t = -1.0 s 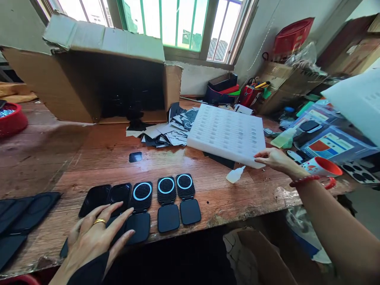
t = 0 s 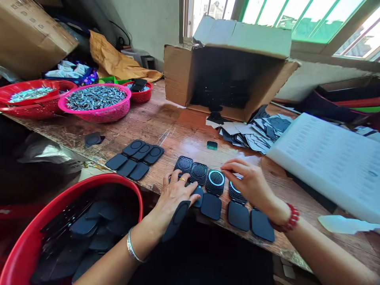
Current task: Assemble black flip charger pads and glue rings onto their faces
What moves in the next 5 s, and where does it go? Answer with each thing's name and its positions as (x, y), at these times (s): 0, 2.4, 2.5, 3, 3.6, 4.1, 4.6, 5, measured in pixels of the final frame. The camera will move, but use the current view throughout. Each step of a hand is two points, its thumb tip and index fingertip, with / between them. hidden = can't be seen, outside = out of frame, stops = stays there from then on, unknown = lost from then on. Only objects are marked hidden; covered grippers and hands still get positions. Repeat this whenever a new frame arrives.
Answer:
thin metal ring: hidden outside (339, 164) (188, 162) (185, 163) stops
black cover sticker with embossed circle: (176, 219) (153, 198) (153, 205) (165, 208) (165, 210) (163, 206) (169, 221) (182, 243)
left hand: (196, 194)/(197, 184) (175, 177)/(178, 171) (175, 177)/(177, 172) (180, 184)/(181, 176) (180, 186)/(183, 177) (181, 182)/(181, 178) (189, 188)/(194, 181) (196, 187)/(191, 180)
right hand: (222, 170)/(219, 173) outside (356, 166)/(356, 161) (194, 162)/(194, 169) (189, 172)/(189, 175) (193, 171)/(190, 175) (186, 203)/(178, 198) (202, 246)/(193, 254)

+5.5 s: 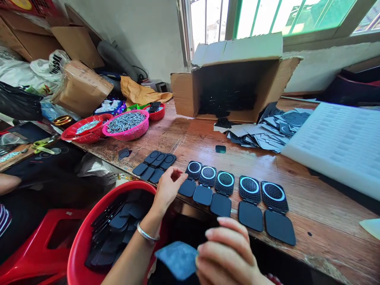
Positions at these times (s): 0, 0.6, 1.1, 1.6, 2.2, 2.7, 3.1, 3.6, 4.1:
black flip charger pad: (191, 179) (183, 176) (187, 208) (202, 216) (202, 216) (202, 215) stops
thin metal ring: (194, 167) (187, 163) (202, 192) hidden hidden hidden hidden hidden hidden
black cover sticker with embossed circle: (178, 260) (211, 185) (200, 200) (210, 208) (210, 209) (211, 207) (212, 207) (211, 206) (214, 208)
left hand: (191, 173)/(183, 175) (186, 179)/(182, 167) (191, 203)/(194, 198) (204, 211)/(209, 203) (206, 212)/(210, 204) (207, 210)/(211, 204) (210, 210)/(211, 204) (210, 210)/(211, 204) (212, 212)/(213, 207)
right hand: (203, 254)/(196, 267) (227, 186)/(232, 189) (221, 195)/(228, 201) (228, 202)/(234, 208) (226, 203)/(236, 211) (227, 201)/(238, 211) (227, 202)/(239, 213) (229, 204)/(234, 213) (232, 204)/(238, 217)

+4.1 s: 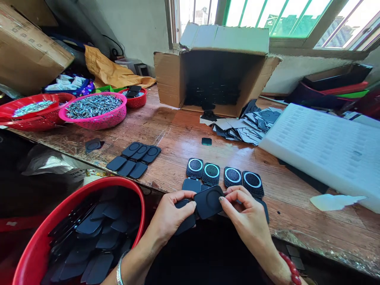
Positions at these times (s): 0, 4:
black flip charger pad: (196, 208) (146, 160)
black cover sticker with embossed circle: (210, 202) (151, 154)
left hand: (202, 205)/(201, 199) (177, 178)/(176, 172)
right hand: (221, 195)/(225, 206) (244, 116)/(238, 118)

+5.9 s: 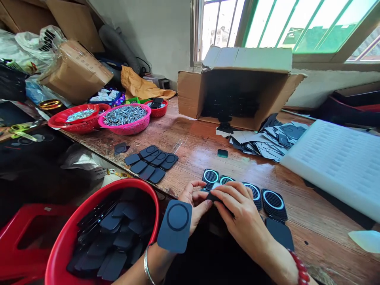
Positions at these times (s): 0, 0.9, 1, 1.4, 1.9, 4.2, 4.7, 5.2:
black flip charger pad: (210, 182) (210, 182) (210, 182) (210, 182) (210, 182) (203, 184) (219, 205) (220, 207)
black cover sticker with embossed circle: (176, 225) (151, 195) (167, 206) (243, 282) (239, 281) (170, 186) (181, 198) (183, 200)
black cover sticker with embossed circle: (212, 196) (300, 224) (313, 228) (374, 247) outside (233, 185) (235, 196) (236, 199)
sticker backing sheet: (213, 192) (191, 171) (215, 188) outside outside hidden hidden hidden
left hand: (215, 201)/(204, 186) (189, 171)/(175, 166) (207, 181)/(194, 173) outside/(297, 271) outside/(275, 264) (201, 184)/(205, 182) (220, 201)/(226, 198) (221, 202)/(227, 200)
right hand: (218, 200)/(210, 194) (301, 239)/(305, 243) unknown

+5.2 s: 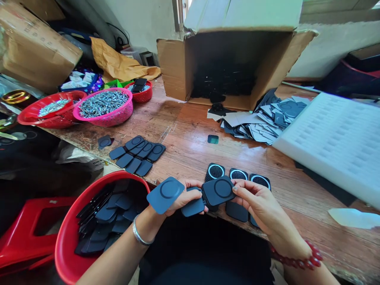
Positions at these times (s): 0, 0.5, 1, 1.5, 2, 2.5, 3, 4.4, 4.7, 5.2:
black flip charger pad: (203, 199) (202, 200) (201, 200) (200, 200) (201, 201) (199, 201) (191, 199) (135, 158) stops
black cover sticker with embossed circle: (166, 195) (165, 196) (165, 197) (164, 200) (163, 205) (163, 212) (152, 208) (199, 201) (202, 207) (191, 222)
black cover sticker with embossed circle: (219, 190) (218, 191) (216, 192) (214, 190) (214, 191) (212, 193) (206, 191) (141, 150) stops
left hand: (205, 194)/(212, 190) (205, 194)/(211, 190) (206, 192)/(208, 193) (205, 191)/(210, 193) (204, 191)/(210, 189) (201, 194)/(209, 192) (189, 191)/(192, 192) (223, 185)/(223, 178) (221, 188)/(223, 176) (208, 174)/(207, 174)
right hand: (231, 185)/(232, 191) (228, 186)/(229, 190) (226, 187)/(233, 196) (225, 188)/(230, 197) (227, 189)/(229, 197) (224, 189)/(239, 202) (221, 177)/(220, 190) (230, 190)/(224, 190) (219, 193)/(216, 193) (211, 233)/(202, 244)

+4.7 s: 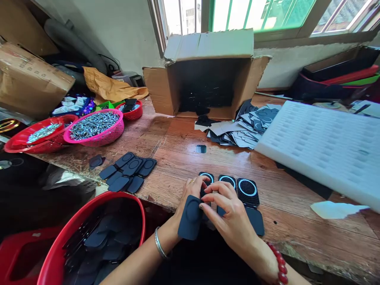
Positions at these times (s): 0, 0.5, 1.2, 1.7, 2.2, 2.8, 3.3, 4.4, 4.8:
black flip charger pad: (206, 190) (206, 190) (182, 195) (173, 207) (182, 212) (186, 214) stops
black cover sticker with embossed circle: (191, 217) (177, 233) (216, 189) (200, 192) (199, 200) (201, 202) stops
left hand: (209, 196)/(211, 184) (197, 184)/(197, 184) (191, 195)/(184, 174) (182, 208)/(189, 190) (187, 214)/(198, 195) (192, 215)/(205, 197) (191, 214)/(207, 197) (193, 209)/(203, 195) (194, 210)/(206, 198)
right hand: (204, 201)/(202, 202) (196, 242)/(186, 253) (224, 187)/(228, 186) (208, 184)/(211, 185) (206, 190)/(210, 192) (207, 192)/(212, 194) (209, 192)/(214, 196) (209, 194)/(215, 201) (209, 194)/(216, 202)

